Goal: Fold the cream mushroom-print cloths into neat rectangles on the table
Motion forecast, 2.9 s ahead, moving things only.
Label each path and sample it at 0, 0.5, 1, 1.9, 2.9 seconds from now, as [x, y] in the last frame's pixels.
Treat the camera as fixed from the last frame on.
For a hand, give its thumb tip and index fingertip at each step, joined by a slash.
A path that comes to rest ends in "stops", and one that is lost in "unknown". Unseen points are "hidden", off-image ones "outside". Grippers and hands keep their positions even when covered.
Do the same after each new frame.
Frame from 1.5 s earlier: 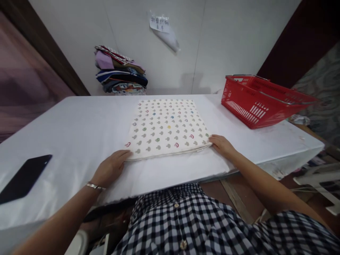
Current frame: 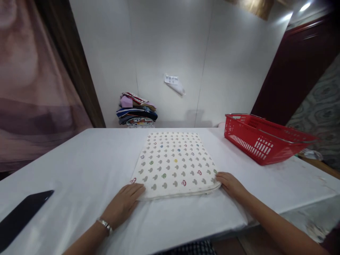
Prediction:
left hand: [136, 198]/[145, 190] [141, 196]/[146, 191] [142, 189]/[144, 185] [175, 189]/[174, 192] [188, 189]/[188, 192]
right hand: [222, 182]/[214, 179] [220, 186]/[212, 183] [219, 182]/[214, 180] [205, 189]/[202, 190] [203, 185]/[200, 187]

